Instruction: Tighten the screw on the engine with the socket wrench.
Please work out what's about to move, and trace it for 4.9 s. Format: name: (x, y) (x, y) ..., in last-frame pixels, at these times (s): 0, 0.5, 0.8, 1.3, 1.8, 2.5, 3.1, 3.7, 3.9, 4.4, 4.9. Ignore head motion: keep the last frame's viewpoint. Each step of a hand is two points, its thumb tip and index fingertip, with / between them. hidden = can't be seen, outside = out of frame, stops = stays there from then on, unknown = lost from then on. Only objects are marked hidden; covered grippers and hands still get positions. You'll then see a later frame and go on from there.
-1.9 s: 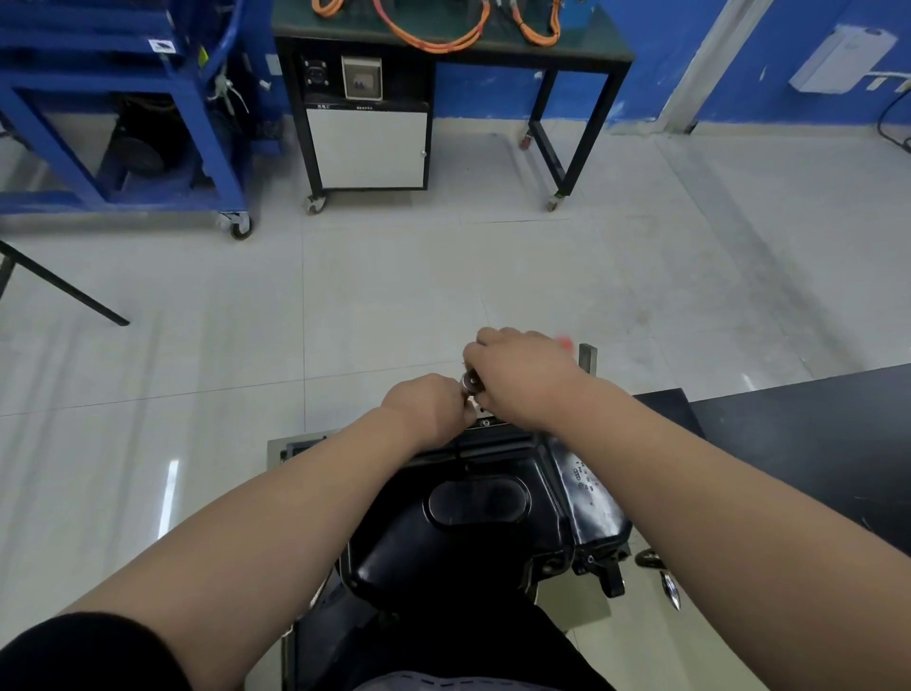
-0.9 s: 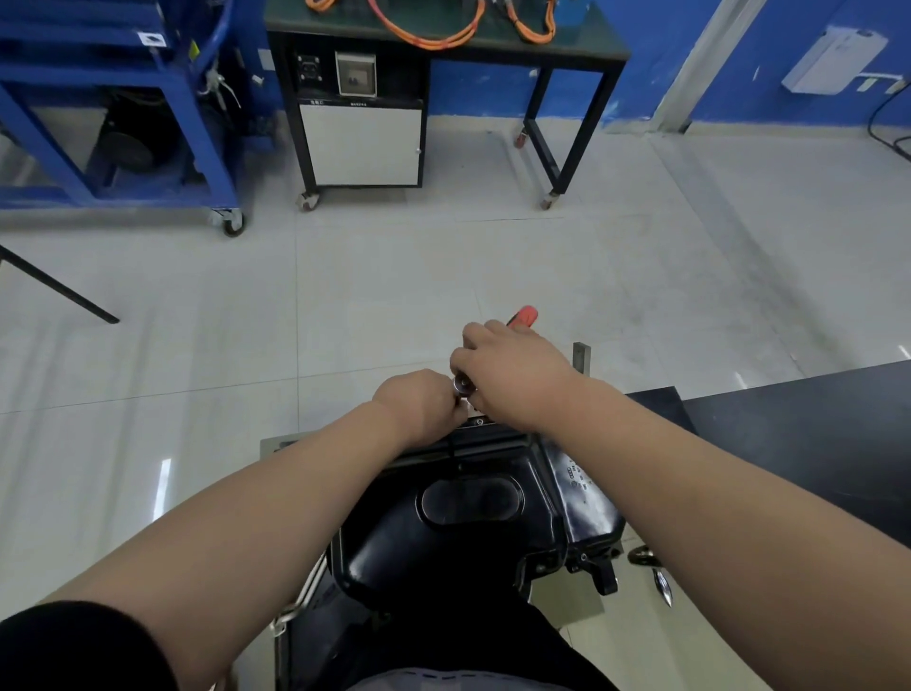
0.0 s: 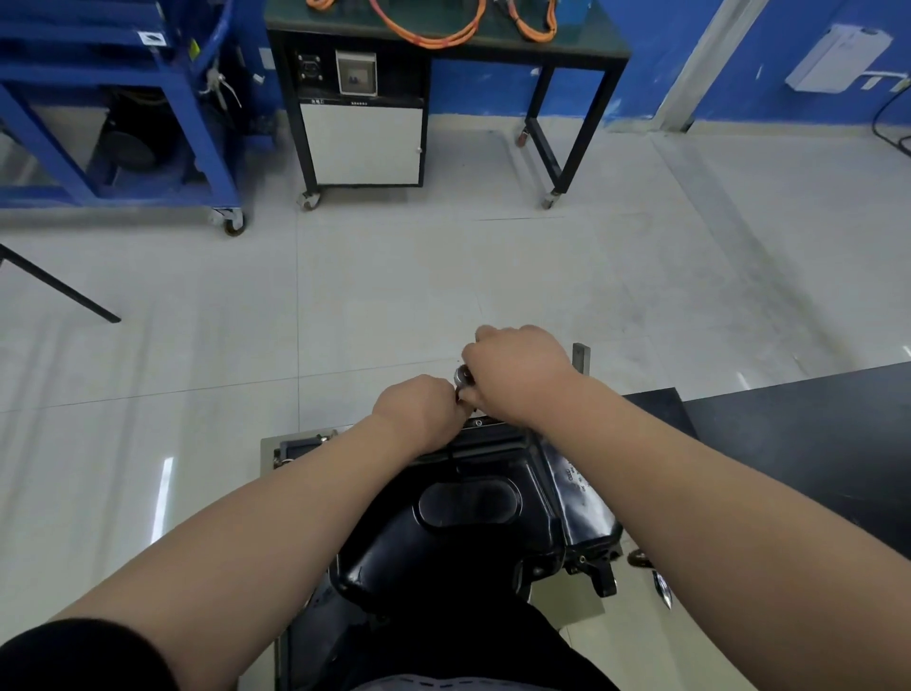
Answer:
socket wrench with red handle: (505, 388) (491, 429) (497, 352) (508, 366) (503, 431) (497, 354) (496, 387) (483, 435) (497, 348) (493, 384) (493, 436)
right hand: (458, 370)/(474, 372) (445, 368)/(477, 371) (457, 369)/(462, 360) (451, 365)/(467, 366) (445, 374)/(474, 378) (461, 374)/(458, 364) (458, 382)/(473, 374) (456, 378)/(481, 377) (480, 373)/(453, 353) (466, 379)/(461, 361) (459, 385)/(495, 383)

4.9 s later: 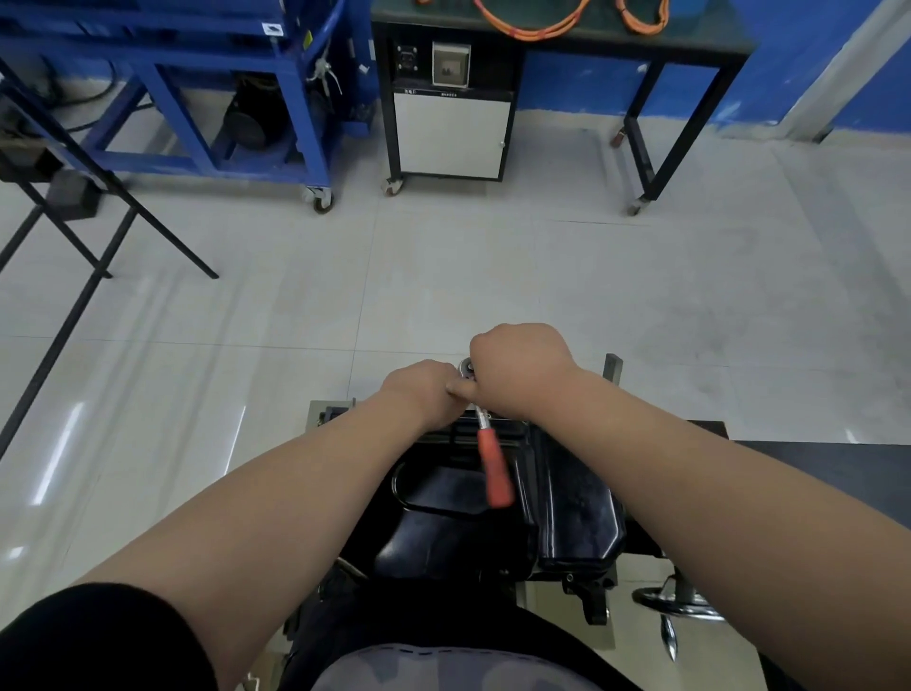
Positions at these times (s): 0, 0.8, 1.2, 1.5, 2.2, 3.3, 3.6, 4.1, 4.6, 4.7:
socket wrench with red handle: (485, 429) (493, 339) (495, 339) (491, 375) (505, 375) (495, 348) (499, 347) (481, 345) (474, 360) (473, 361)
left hand: (455, 383)/(450, 397) (468, 384)/(460, 397) (459, 384)/(458, 398) (445, 385)/(447, 400) (420, 382)/(417, 395) (382, 378)/(393, 382) (396, 381)/(408, 383) (401, 381)/(407, 385) (404, 380)/(408, 389) (407, 383)/(410, 394)
right hand: (455, 370)/(491, 375) (457, 362)/(458, 351) (450, 360)/(454, 345) (446, 360)/(464, 354) (445, 372)/(455, 359) (480, 347)/(486, 345) (479, 347)/(482, 350) (459, 343)/(463, 348) (452, 358)/(457, 363) (452, 359)/(457, 364)

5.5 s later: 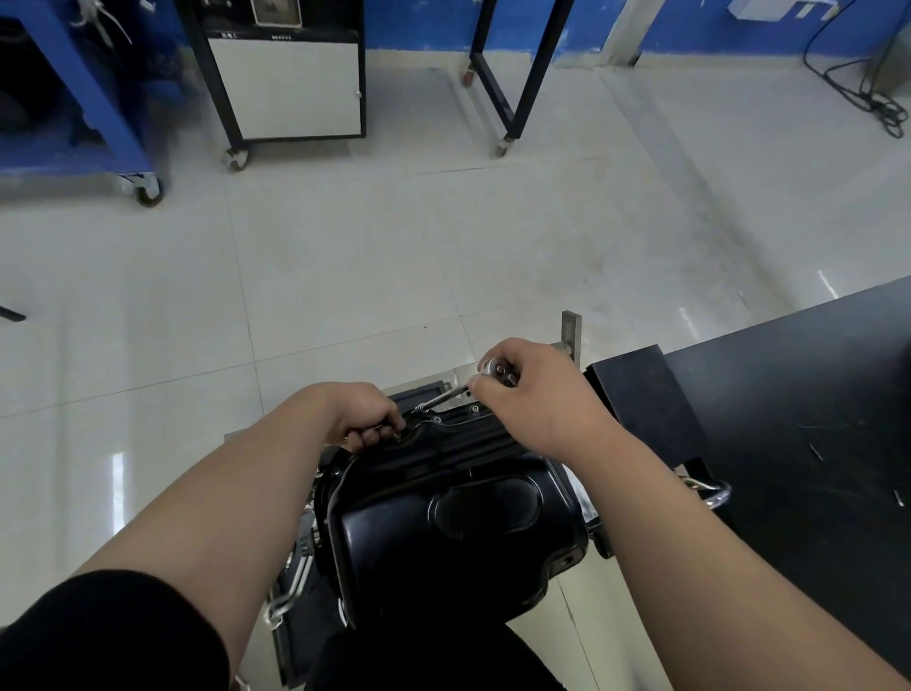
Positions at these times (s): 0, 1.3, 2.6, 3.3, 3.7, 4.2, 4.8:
socket wrench with red handle: (498, 373) (493, 386) (472, 383) (454, 408) (418, 465) (437, 463) (453, 356)
left hand: (396, 424)/(398, 431) (392, 432)/(399, 436) (388, 427)/(385, 435) (408, 417)/(393, 428) (375, 423)/(385, 430) (389, 420)/(392, 428) (409, 406)/(406, 419)
right hand: (473, 376)/(480, 377) (467, 390)/(474, 395) (404, 420)/(391, 399) (394, 423)/(413, 401) (387, 404)/(416, 407) (398, 403)/(423, 417) (410, 382)/(413, 380)

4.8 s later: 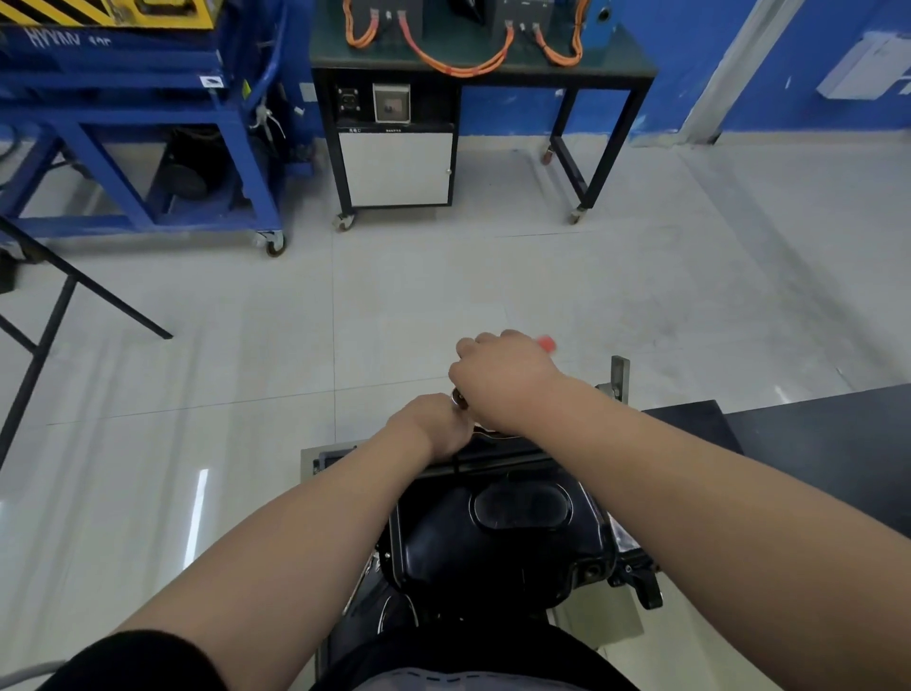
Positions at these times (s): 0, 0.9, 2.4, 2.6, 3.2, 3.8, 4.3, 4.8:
socket wrench with red handle: (503, 372) (498, 397) (509, 444) (507, 376) (467, 456) (503, 369) (492, 362) (497, 369)
left hand: (463, 412)/(460, 426) (463, 415)/(453, 425) (461, 408)/(442, 419) (465, 409)/(440, 422) (452, 408)/(438, 420) (458, 408)/(437, 419) (471, 407)/(448, 420) (469, 411)/(449, 425)
right hand: (465, 383)/(467, 383) (457, 385)/(473, 385) (458, 395)/(483, 398) (457, 388)/(467, 377) (442, 398)/(480, 400) (456, 381)/(459, 372) (464, 390)/(461, 376) (467, 394)/(466, 384)

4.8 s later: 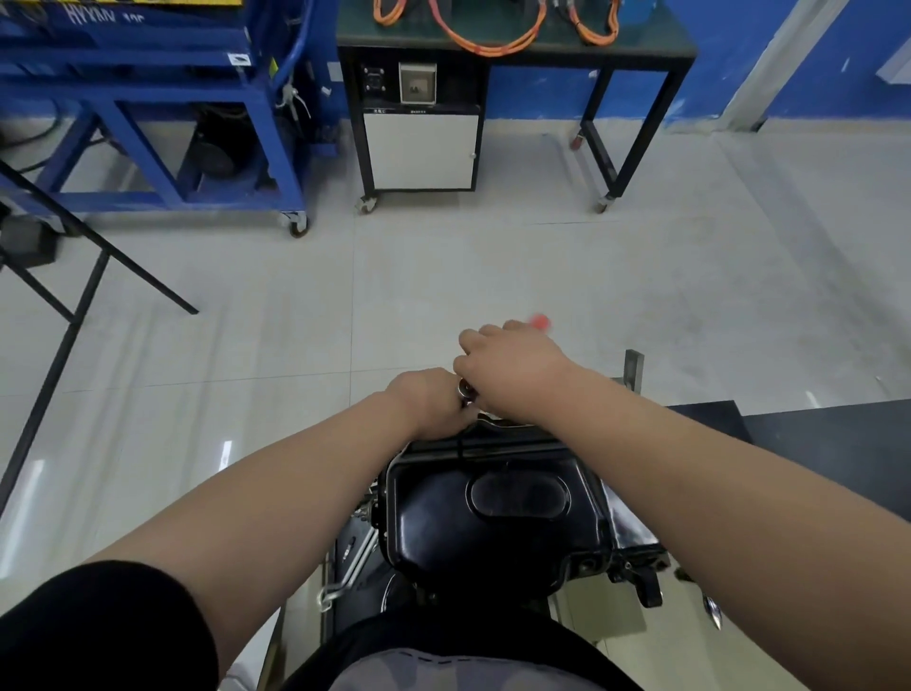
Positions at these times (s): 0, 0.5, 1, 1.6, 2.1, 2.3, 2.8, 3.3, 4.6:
socket wrench with red handle: (503, 356) (505, 392) (485, 456) (517, 396) (488, 356) (511, 454) (470, 470) (512, 458) (491, 457)
left hand: (472, 398)/(452, 411) (467, 396)/(445, 409) (451, 406)/(441, 415) (464, 416)/(453, 427) (468, 406)/(459, 412) (460, 412)/(450, 420) (456, 414)/(450, 419) (475, 413)/(465, 413) (469, 419)/(462, 421)
right hand: (469, 380)/(469, 370) (471, 386)/(492, 386) (449, 399)/(476, 393) (464, 402)/(468, 388) (475, 392)/(464, 386) (458, 407)/(482, 406) (446, 415)/(491, 413) (477, 400)/(483, 387) (462, 394)/(463, 357)

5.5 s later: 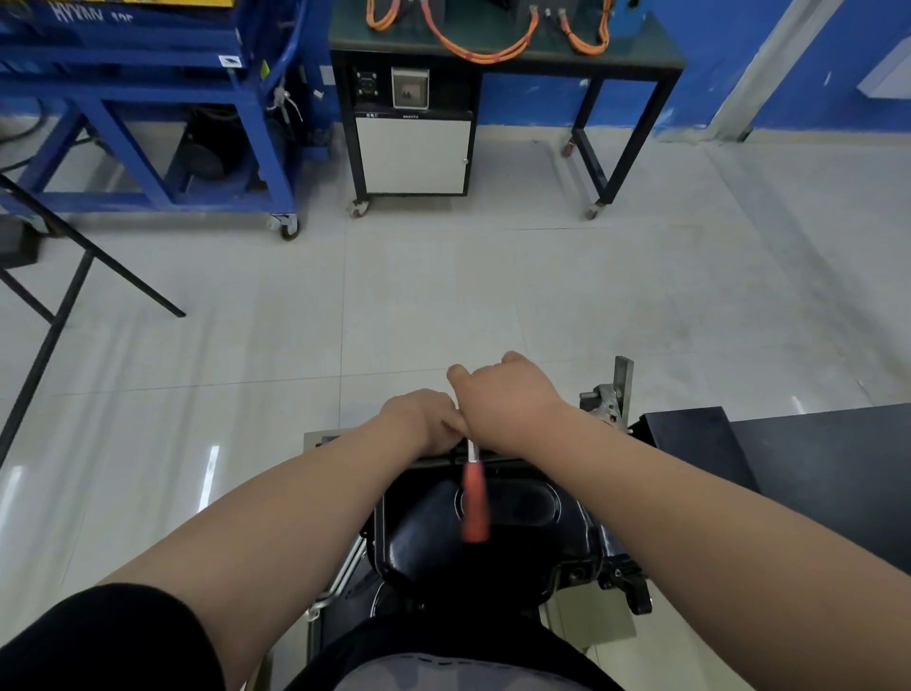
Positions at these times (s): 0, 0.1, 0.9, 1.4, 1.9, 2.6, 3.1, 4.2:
socket wrench with red handle: (473, 464) (475, 461) (507, 452) (464, 469) (515, 453) (496, 377) (494, 409) (496, 461)
left hand: (458, 424)/(452, 425) (456, 425)/(451, 423) (455, 418)/(450, 424) (458, 424)/(454, 425) (459, 420)/(451, 425) (463, 415)/(459, 418) (457, 415)/(449, 423) (405, 434)/(414, 419)
right hand: (448, 402)/(460, 375) (441, 400)/(449, 366) (448, 407)/(455, 381) (448, 406)/(461, 382) (458, 409)/(458, 382) (460, 392)/(441, 367) (453, 402)/(447, 378) (454, 401)/(473, 418)

